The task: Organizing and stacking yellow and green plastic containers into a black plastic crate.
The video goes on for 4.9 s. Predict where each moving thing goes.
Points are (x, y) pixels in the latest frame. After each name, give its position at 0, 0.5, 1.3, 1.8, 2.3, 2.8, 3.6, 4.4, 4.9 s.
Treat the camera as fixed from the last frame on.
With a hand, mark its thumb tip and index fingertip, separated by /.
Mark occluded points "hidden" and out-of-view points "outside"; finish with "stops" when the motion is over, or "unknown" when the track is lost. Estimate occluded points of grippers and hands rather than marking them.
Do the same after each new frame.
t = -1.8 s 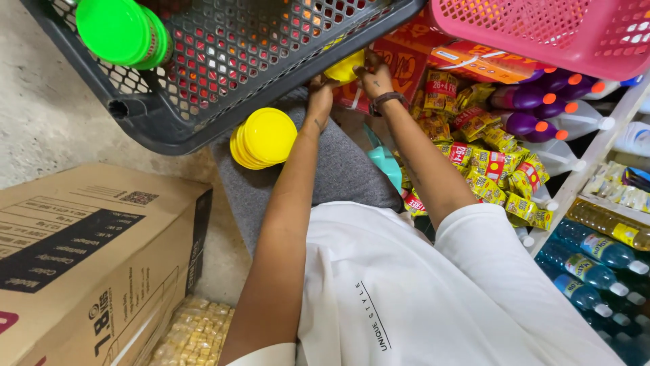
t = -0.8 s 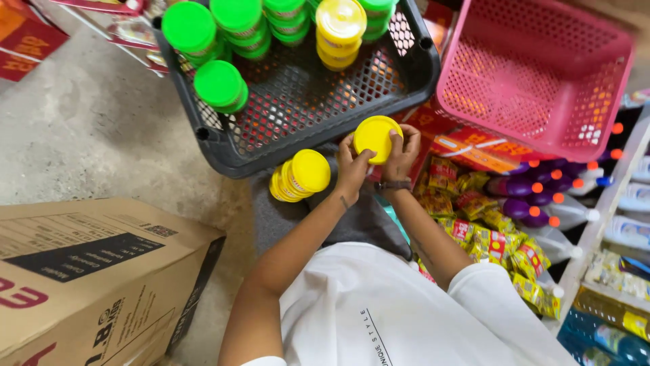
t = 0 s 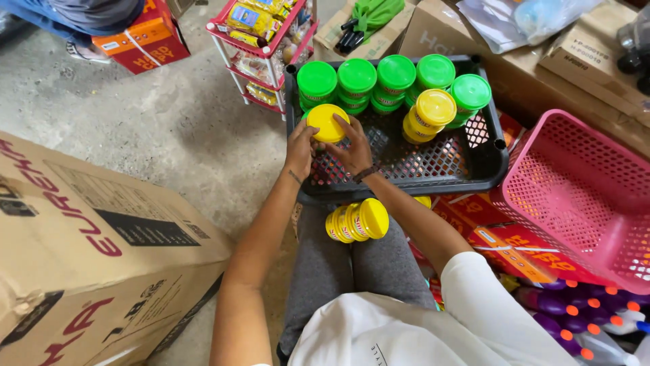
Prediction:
yellow Smart tub: (327, 123) (405, 119) (383, 123) (440, 154) (470, 139) (475, 144) stops
yellow Smart tub: (372, 219) (372, 219) (372, 219) (372, 219) (372, 219) (372, 219) (383, 210) (466, 153) (475, 140)
left hand: (316, 128)/(318, 116) (393, 126)/(391, 117) (372, 135)/(366, 123) (422, 160)/(423, 159) (451, 151)/(453, 144) (456, 181)/(458, 162) (383, 210)/(380, 195) (449, 158)/(451, 146) (447, 159)/(463, 134)
right hand: (324, 146)/(335, 115) (394, 138)/(417, 113) (381, 143)/(389, 124) (434, 171)/(446, 162) (464, 157)/(472, 147) (444, 189)/(451, 184) (404, 211)/(397, 204) (465, 169)/(479, 155) (476, 162)/(487, 150)

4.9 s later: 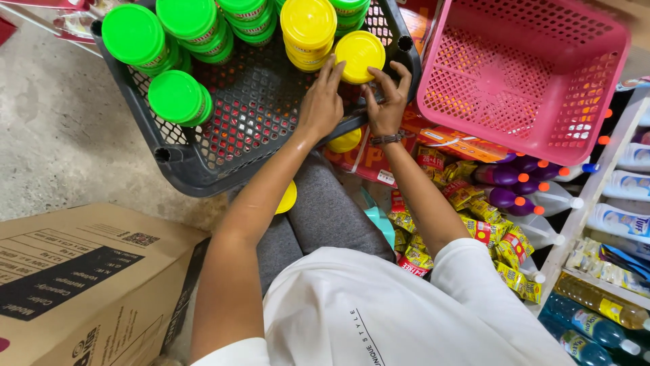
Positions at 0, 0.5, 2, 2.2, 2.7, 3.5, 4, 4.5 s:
yellow Smart tub: (285, 196) (285, 196) (285, 196) (279, 192) (280, 186) (312, 168) (328, 157) (327, 151)
left hand: (334, 95)/(339, 58) (332, 104)/(339, 56) (292, 171)/(297, 147) (272, 207)/(269, 182) (279, 215)/(259, 172) (296, 173)/(299, 170) (310, 160)/(313, 159) (311, 151)/(311, 152)
right hand: (366, 87)/(372, 69) (374, 92)/(375, 59) (324, 161)/(313, 145) (301, 197)/(289, 175) (293, 205)/(282, 174) (333, 153)/(326, 154) (350, 140)/(339, 143) (350, 134)/(344, 137)

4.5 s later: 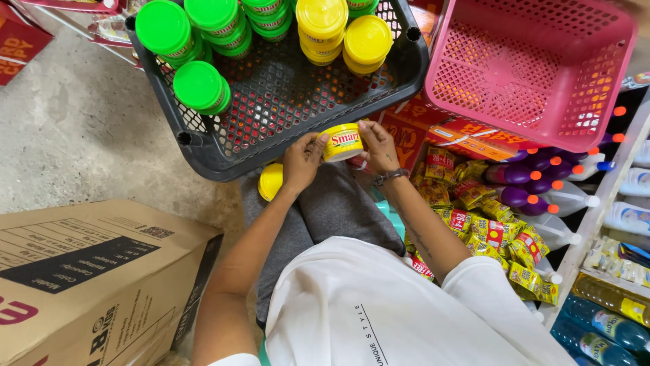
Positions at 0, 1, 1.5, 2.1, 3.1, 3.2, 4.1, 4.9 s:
yellow Smart tub: (341, 141) (367, 64) (373, 43) (373, 38) (378, 24) (372, 33) stops
yellow Smart tub: (271, 182) (271, 182) (271, 182) (271, 182) (271, 182) (271, 182) (273, 186) (295, 155)
left hand: (327, 136)/(326, 140) (352, 60)/(350, 46) (356, 53)/(355, 29) (350, 67)/(352, 25) (354, 79)/(359, 45) (351, 98)/(355, 74) (288, 203)/(265, 166) (264, 150)/(281, 142)
right hand: (364, 123)/(358, 126) (384, 63)/(391, 57) (385, 48)/(397, 36) (385, 52)/(390, 35) (387, 53)/(396, 17) (384, 61)/(401, 17) (294, 197)/(285, 182) (317, 135)/(304, 134)

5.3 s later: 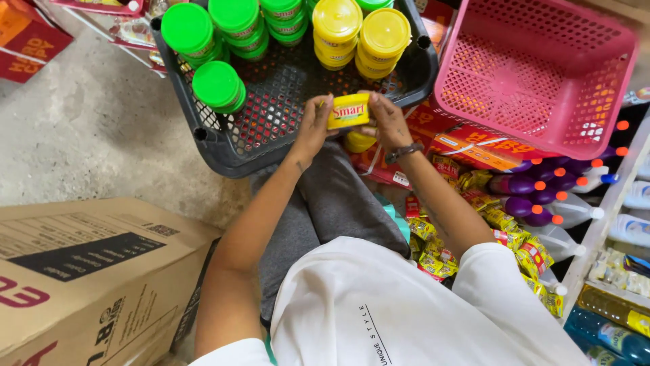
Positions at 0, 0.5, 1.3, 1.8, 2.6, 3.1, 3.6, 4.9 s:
yellow Smart tub: (348, 111) (394, 42) (396, 19) (415, 6) stops
yellow Smart tub: (361, 139) (361, 139) (361, 139) (361, 139) (366, 144) (370, 144) (372, 147) (392, 146)
left hand: (328, 101)/(331, 98) (372, 40)/(369, 27) (364, 41)/(367, 10) (390, 86)/(390, 74) (352, 139)/(351, 136) (355, 144)/(352, 142) (353, 138)/(356, 137) (365, 126)/(382, 133)
right hand: (375, 95)/(359, 96) (401, 47)/(414, 18) (396, 43)/(413, 6) (403, 73)/(425, 45) (383, 140)/(379, 136) (384, 146)/(382, 134) (377, 157)/(382, 139) (393, 165)/(404, 133)

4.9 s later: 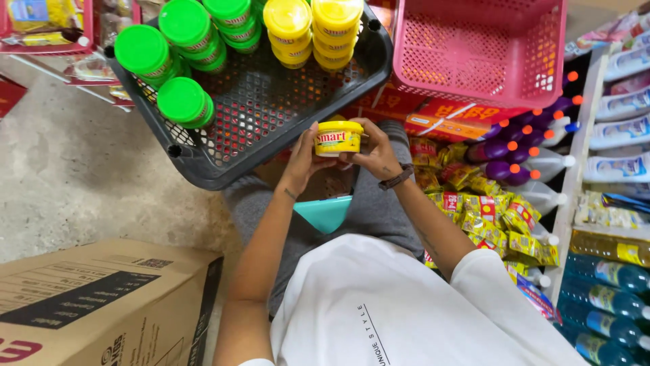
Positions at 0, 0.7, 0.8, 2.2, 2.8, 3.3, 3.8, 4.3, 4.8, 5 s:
yellow Smart tub: (338, 138) (279, 18) (265, 9) outside outside stops
yellow Smart tub: (319, 125) (319, 125) (319, 125) (319, 125) (319, 125) (319, 125) (315, 115) (321, 138) (328, 152) (333, 146)
left hand: (308, 124)/(329, 128) (270, 42)/(256, 6) (257, 31)/outside (264, 7)/outside (322, 131)/(331, 136) (317, 138)/(317, 136) (313, 120)/(312, 119) (310, 145)/(307, 143) (314, 153)/(312, 158) (315, 145)/(313, 150)
right hand: (341, 157)/(346, 124) (281, 52)/(285, 4) (273, 47)/outside (278, 29)/outside (320, 116)/(326, 109) (319, 141)/(320, 131) (327, 138)/(327, 134) (324, 140)/(331, 133) (334, 140)/(335, 140) (334, 133)/(335, 119)

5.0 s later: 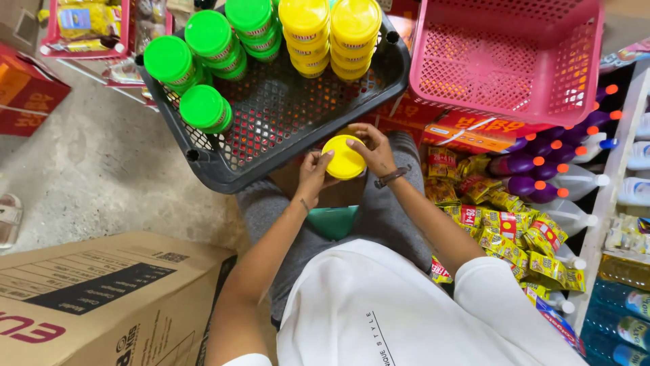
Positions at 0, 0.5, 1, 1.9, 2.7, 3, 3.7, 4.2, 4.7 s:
yellow Smart tub: (344, 158) (347, 107) (373, 0) outside outside outside outside stops
left hand: (329, 153)/(328, 158) (322, 97)/(320, 101) (345, 52)/(339, 16) (337, 15)/(333, 7) (333, 3)/outside (331, 13)/outside (344, 24)/(339, 10) (351, 22)/(344, 3) (362, 25)/(349, 3)
right hand: (349, 142)/(350, 128) (340, 131)/(341, 89) (361, 34)/outside (375, 26)/(373, 8) (353, 32)/(347, 18) (385, 15)/outside (370, 11)/(370, 4) (375, 3)/outside (376, 13)/outside

